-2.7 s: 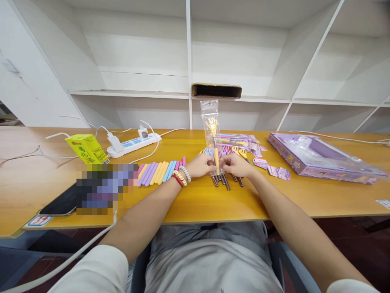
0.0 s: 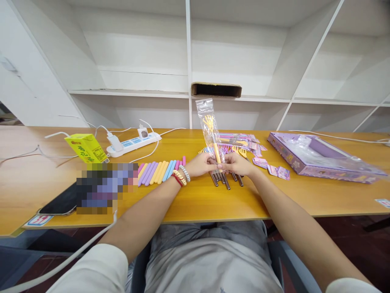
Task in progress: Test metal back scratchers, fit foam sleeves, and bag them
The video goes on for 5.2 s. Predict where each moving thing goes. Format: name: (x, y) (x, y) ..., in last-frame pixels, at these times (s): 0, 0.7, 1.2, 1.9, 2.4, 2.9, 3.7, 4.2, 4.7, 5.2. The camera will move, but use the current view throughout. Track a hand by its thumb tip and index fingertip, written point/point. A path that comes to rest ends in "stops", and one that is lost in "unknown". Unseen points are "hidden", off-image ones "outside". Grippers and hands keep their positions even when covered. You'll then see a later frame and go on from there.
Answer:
yellow back scratcher in clear bag: (212, 136) (212, 136) (212, 135) (212, 135) (212, 136) (212, 135) (213, 139) (214, 138) (206, 134) (220, 132)
left hand: (221, 168)/(221, 166) (218, 168)/(217, 169) (215, 168)/(217, 168) (215, 168)/(217, 169) (215, 167)/(218, 168) (215, 168)/(217, 169) (218, 167)/(215, 170) (221, 166)/(215, 166) (214, 157)/(210, 159) (206, 158)/(206, 148)
right hand: (218, 168)/(218, 170) (218, 170)/(222, 171) (218, 170)/(222, 171) (218, 170)/(222, 171) (218, 170)/(222, 171) (217, 172)/(221, 171) (224, 170)/(220, 173) (223, 170)/(219, 173) (240, 153)/(236, 152) (258, 164)/(260, 160)

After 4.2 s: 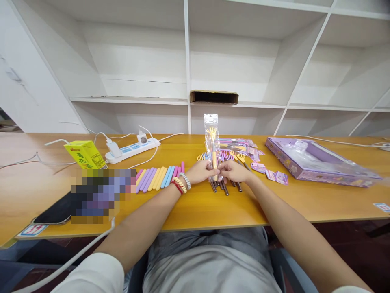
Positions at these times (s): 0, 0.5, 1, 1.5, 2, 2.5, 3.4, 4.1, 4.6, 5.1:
yellow back scratcher in clear bag: (213, 144) (205, 140) (218, 137) (224, 152) (225, 153) (225, 155) (228, 160) (228, 158) stops
left hand: (220, 172)/(213, 172) (213, 163)/(208, 165) (204, 164)/(205, 153) (205, 165)/(206, 162) (204, 166)/(206, 162) (205, 166)/(206, 162) (211, 169)/(213, 167) (209, 168)/(212, 166) (208, 167)/(211, 166) (205, 166)/(207, 163)
right hand: (222, 175)/(218, 178) (238, 158)/(234, 158) (257, 169)/(259, 165) (257, 166)/(261, 165) (255, 155)/(256, 157) (258, 155)/(260, 158) (247, 148)/(250, 153) (250, 149)/(255, 152) (253, 148)/(253, 146) unknown

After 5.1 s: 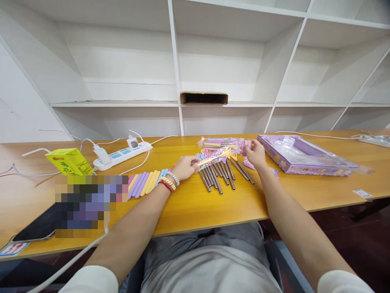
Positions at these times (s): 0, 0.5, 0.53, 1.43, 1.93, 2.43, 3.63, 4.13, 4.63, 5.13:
pink paper label card: (245, 147) (243, 146) (243, 146) (242, 148) (241, 149) (240, 148) (238, 148) (238, 149) (237, 148) (239, 151)

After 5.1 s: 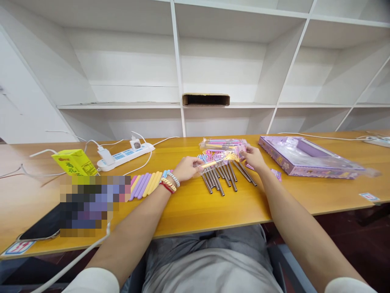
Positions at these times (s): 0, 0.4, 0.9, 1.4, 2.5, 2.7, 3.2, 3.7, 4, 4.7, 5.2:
right hand: (239, 153)/(241, 153) (240, 153)/(240, 154) (241, 153)/(241, 155) (240, 153)/(241, 156) (241, 154)/(243, 157) (241, 154)/(242, 158) (240, 159)/(237, 157) (238, 158)/(237, 157) (238, 155)/(239, 158) (236, 158)/(238, 160) (236, 155)/(234, 158)

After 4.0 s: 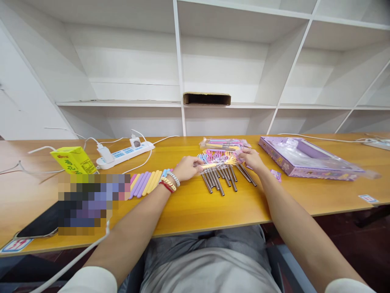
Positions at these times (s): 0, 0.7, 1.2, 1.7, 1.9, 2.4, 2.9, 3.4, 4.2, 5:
yellow back scratcher in clear bag: (222, 163) (221, 163) (222, 163) (222, 163) (222, 163) (222, 162) (222, 141) (228, 148) (227, 147) (220, 158)
pink paper label card: (239, 155) (238, 158) (239, 159) (240, 158) (241, 156) (242, 154) (239, 124) (243, 129) (237, 126) (227, 129)
left hand: (203, 168)/(204, 165) (203, 169)/(204, 166) (203, 168)/(204, 166) (203, 169)/(204, 166) (203, 168)/(204, 166) (203, 170)/(205, 168) (203, 161)/(202, 159) (214, 168)/(210, 168) (216, 175)/(216, 168) (215, 181)/(222, 166)
right hand: (238, 155)/(239, 158) (236, 158)/(239, 160) (236, 155)/(235, 158) (238, 153)/(237, 156) (239, 150)/(238, 154) (239, 147)/(239, 154) (245, 144)/(243, 147) (213, 173)/(213, 172) (214, 171)/(219, 174) (219, 165)/(222, 168)

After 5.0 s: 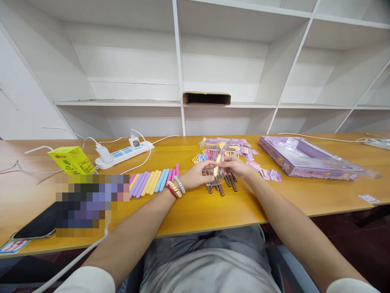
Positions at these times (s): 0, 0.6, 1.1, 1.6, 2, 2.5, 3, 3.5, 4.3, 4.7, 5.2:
yellow back scratcher in clear bag: (219, 158) (217, 149) (220, 146) (219, 146) (221, 145) (223, 142) (219, 138) (215, 140) (191, 141) (194, 143) (213, 143)
pink paper label card: (227, 128) (220, 130) (224, 123) (219, 126) (224, 125) (228, 120) (222, 114) (216, 116) (175, 123) (183, 126) (227, 127)
left hand: (215, 181)/(221, 166) (214, 172)/(217, 166) (214, 172)/(216, 167) (207, 176)/(221, 168) (218, 175)/(221, 169) (217, 170)/(212, 158) (216, 172)/(212, 166) (213, 171)/(211, 172) (209, 163)/(208, 167) (205, 162)/(204, 166) (204, 154)/(200, 157)
right hand: (218, 165)/(222, 168) (216, 167)/(217, 166) (216, 164)/(220, 165) (218, 163)/(224, 164) (219, 163)/(225, 163) (218, 163)/(224, 164) (215, 170)/(220, 167) (212, 172)/(218, 170) (211, 165)/(206, 163) (210, 168)/(203, 164) (212, 168)/(205, 162)

